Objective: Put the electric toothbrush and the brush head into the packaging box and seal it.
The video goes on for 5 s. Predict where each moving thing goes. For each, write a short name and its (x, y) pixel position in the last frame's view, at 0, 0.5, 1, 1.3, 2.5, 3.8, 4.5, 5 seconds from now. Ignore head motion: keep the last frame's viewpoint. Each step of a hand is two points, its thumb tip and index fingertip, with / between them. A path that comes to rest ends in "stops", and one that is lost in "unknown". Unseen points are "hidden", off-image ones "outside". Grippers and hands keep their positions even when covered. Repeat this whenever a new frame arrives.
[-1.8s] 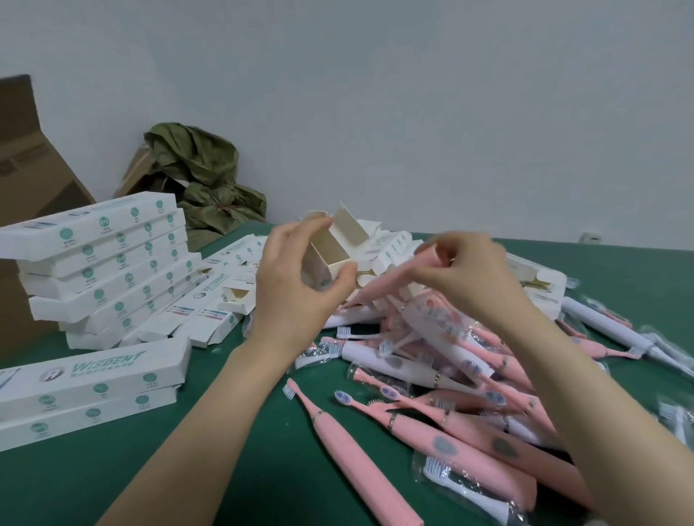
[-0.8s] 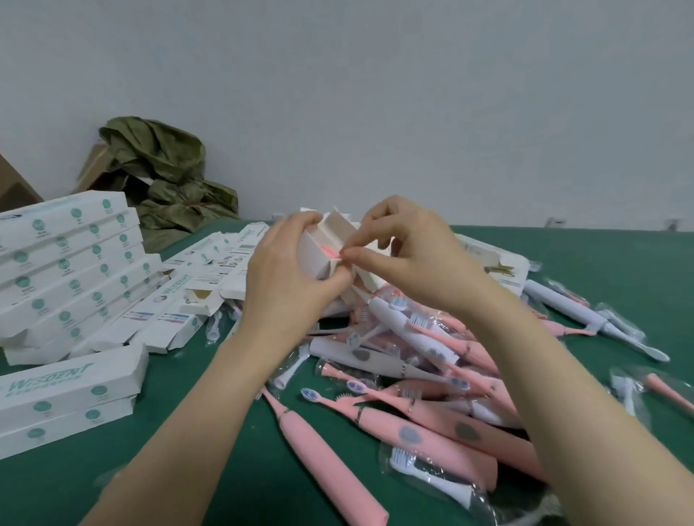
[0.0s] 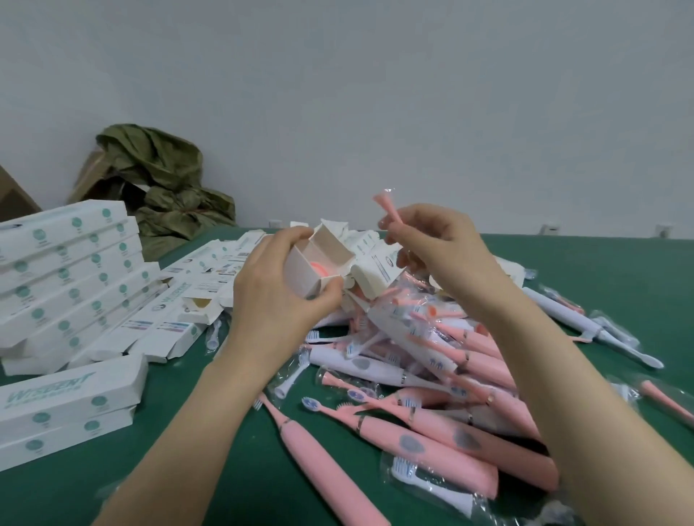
white Wisdent toothbrush box: (314, 266) (308, 297) (291, 292) (277, 295) (282, 304) (293, 304) (284, 307) (298, 301)
wrapped pink brush head: (390, 210) (339, 282) (321, 268) hidden hidden hidden hidden hidden
left hand: (335, 278)/(314, 231) (353, 316)/(330, 249) (340, 306)/(312, 241) (324, 308)/(300, 239) (335, 304)/(313, 263) (345, 308)/(313, 243) (323, 284)/(322, 273) (341, 317)/(316, 260)
right hand: (390, 221)/(379, 228) (355, 285)/(355, 284) (317, 245)/(332, 234) (303, 273)/(293, 275) (290, 274)/(292, 283) (345, 261)/(327, 244) (320, 253)/(298, 231) (341, 256)/(339, 234)

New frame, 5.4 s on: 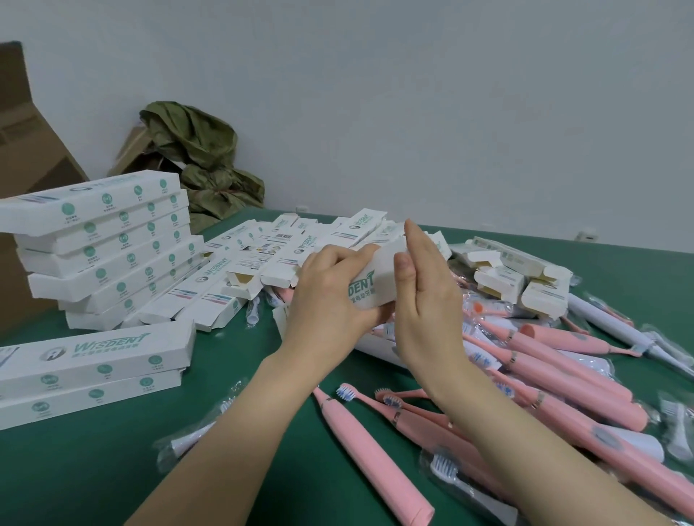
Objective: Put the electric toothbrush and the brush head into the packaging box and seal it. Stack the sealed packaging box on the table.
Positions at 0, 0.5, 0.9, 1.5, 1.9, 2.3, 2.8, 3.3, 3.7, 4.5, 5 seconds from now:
white Wisdent toothbrush box: (369, 284) (251, 263) (97, 344) (114, 333) stops
white Wisdent toothbrush box: (356, 228) (356, 228) (356, 228) (356, 228) (366, 220) (372, 157) (416, 181) (393, 182) (420, 196) (422, 193) (418, 134)
left hand: (395, 294)/(372, 239) (311, 284)/(310, 253) (167, 351)/(166, 299) (311, 274)/(293, 250) (354, 234)/(333, 225) (359, 213)/(331, 153) (418, 226)/(423, 177) (401, 208)/(400, 172) (422, 210)/(420, 207) (433, 216)/(427, 178) (445, 195)/(392, 107)
right hand: (400, 253)/(406, 219) (434, 242)/(406, 247) (365, 316)/(362, 326) (370, 315)/(363, 325) (378, 309)/(374, 322) (403, 232)/(391, 236) (418, 165)/(380, 159) (416, 172)/(369, 196) (440, 177)/(395, 195) (448, 174)/(451, 148) (463, 174)/(451, 172)

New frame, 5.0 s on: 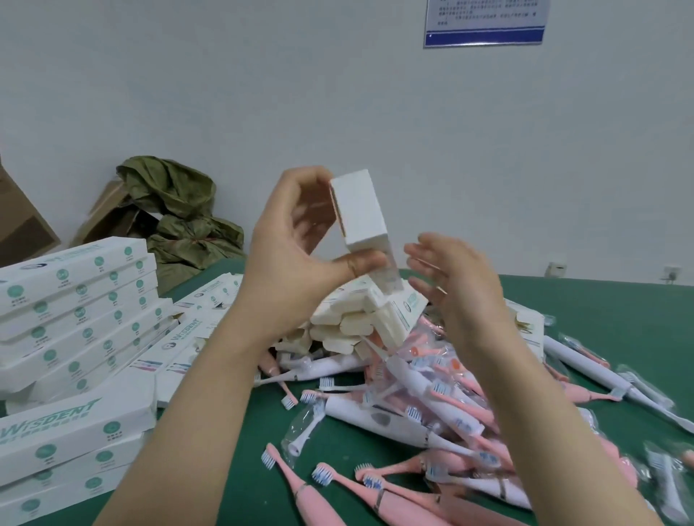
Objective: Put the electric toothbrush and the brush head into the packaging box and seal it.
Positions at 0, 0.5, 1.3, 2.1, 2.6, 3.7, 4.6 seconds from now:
white Wisdent toothbrush box: (367, 226) (352, 252) (359, 303) (269, 318) (295, 303) (345, 317) (266, 320)
pink electric toothbrush: (309, 501) (309, 501) (309, 501) (309, 501) (328, 410) (416, 321) (303, 254)
left hand: (403, 271)/(346, 189) (303, 252)/(260, 207) (384, 249)/(382, 260) (321, 269)/(320, 236) (333, 277)/(334, 240) (361, 332)/(375, 295) (311, 262)/(301, 217)
right hand: (425, 237)/(412, 236) (410, 270)/(411, 275) (383, 257)/(372, 290) (327, 346)/(356, 377) (328, 425)/(324, 415) (423, 341)/(417, 317) (356, 353)/(336, 355)

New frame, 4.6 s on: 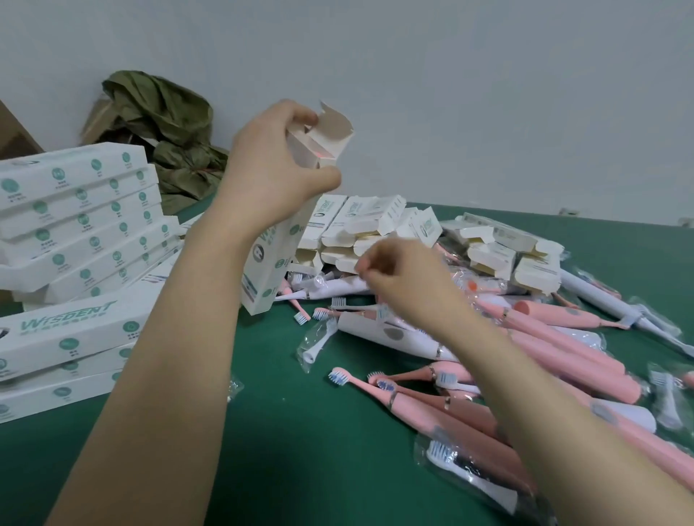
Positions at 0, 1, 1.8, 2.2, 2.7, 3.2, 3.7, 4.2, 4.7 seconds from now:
white Wisdent toothbrush box: (284, 222) (291, 235) (307, 247) (334, 272) (341, 285) (344, 284) (362, 266) (343, 266) (342, 275)
pink electric toothbrush: (323, 155) hidden (358, 180) hidden hidden hidden hidden hidden hidden
wrapped pink brush head: hidden hidden (460, 259) (410, 220) (407, 241) (413, 225) hidden hidden hidden
wrapped pink brush head: hidden hidden hidden hidden hidden hidden hidden (448, 248) (422, 222)
left hand: (330, 165)/(320, 114) (343, 177)/(334, 126) (368, 197)/(368, 143) (394, 265)/(405, 209) (409, 276)/(400, 235) (418, 272)/(418, 216) (413, 253)/(413, 188) (400, 255)/(399, 189) (410, 259)/(409, 190)
right hand: (373, 268)/(353, 269) (371, 377)/(385, 377) (463, 262)/(468, 277) (414, 220)/(407, 245) (429, 228)/(407, 221) (416, 210)/(422, 206) (472, 207)/(444, 189) (450, 254)/(458, 269) (439, 211)/(429, 209)

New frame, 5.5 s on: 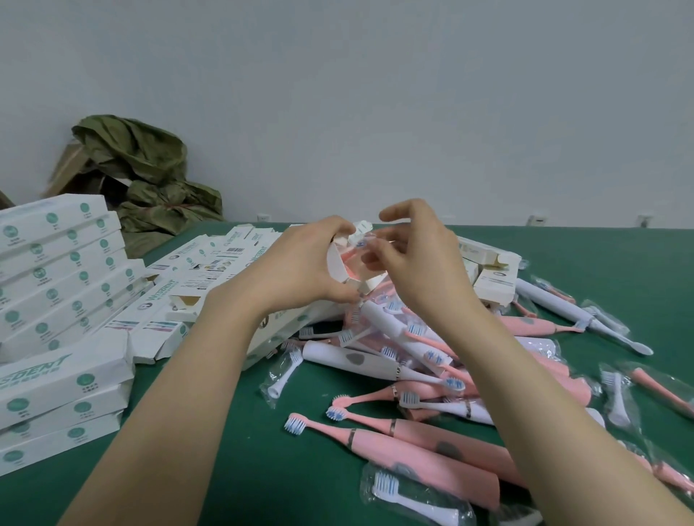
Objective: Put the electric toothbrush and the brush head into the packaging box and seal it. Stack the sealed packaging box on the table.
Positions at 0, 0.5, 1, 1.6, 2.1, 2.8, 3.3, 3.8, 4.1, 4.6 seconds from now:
white Wisdent toothbrush box: (300, 309) (304, 307) (357, 245) (366, 251) (368, 257) (378, 230) outside outside outside outside
left hand: (364, 296)/(360, 227) (380, 291)/(370, 215) (391, 233)/(378, 223) (396, 267)/(390, 238) (387, 286)/(368, 240) (400, 242)/(391, 185) (94, 345)/(122, 262) (40, 394)/(71, 306) (255, 290)/(244, 237) (379, 280)/(367, 245)
right hand: (370, 232)/(375, 217) (375, 225)/(379, 199) (395, 210)/(365, 235) (390, 251)/(371, 253) (394, 245)/(362, 223) (410, 216)/(405, 181) (330, 298)/(324, 293) (312, 328)/(305, 329) (349, 312)/(342, 325) (416, 266)/(401, 277)

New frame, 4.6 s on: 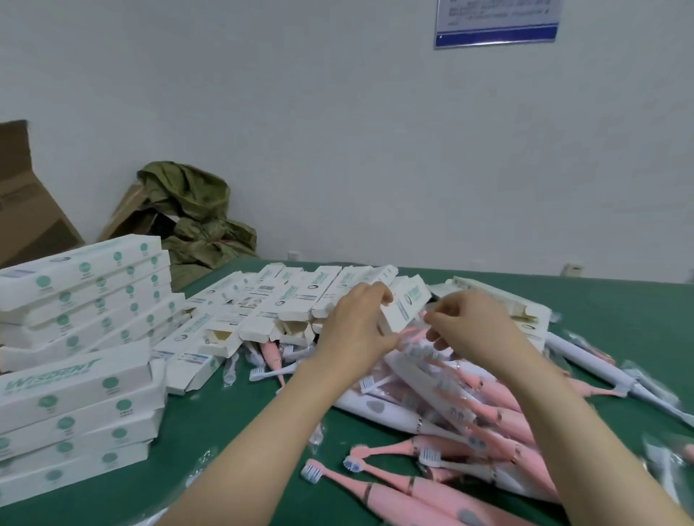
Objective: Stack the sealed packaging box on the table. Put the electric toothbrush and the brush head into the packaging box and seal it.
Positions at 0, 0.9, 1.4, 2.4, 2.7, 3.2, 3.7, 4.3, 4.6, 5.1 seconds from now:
white Wisdent toothbrush box: (404, 303) (395, 257) (388, 265) (301, 271) (274, 315) (324, 346) (353, 312) (347, 323) (348, 288) (304, 298)
white electric toothbrush: (425, 387) (425, 387) (425, 387) (425, 387) (425, 387) (425, 387) (425, 387) (425, 387) (425, 387) (410, 355)
left hand: (403, 328)/(392, 293) (425, 278)/(426, 230) (415, 290)/(400, 246) (288, 266)/(251, 209) (174, 285)/(171, 258) (355, 356)/(329, 290) (353, 308)/(377, 317) (401, 329)/(384, 282) (369, 285)/(372, 253) (351, 256)/(348, 221)
right hand: (439, 316)/(424, 326) (430, 225)/(395, 244) (417, 248)/(404, 214) (367, 277)/(357, 308) (347, 316)/(347, 330) (324, 288)/(344, 285) (368, 262)/(365, 267) (385, 272)/(378, 276) (412, 255)/(392, 280) (409, 369)/(431, 373)

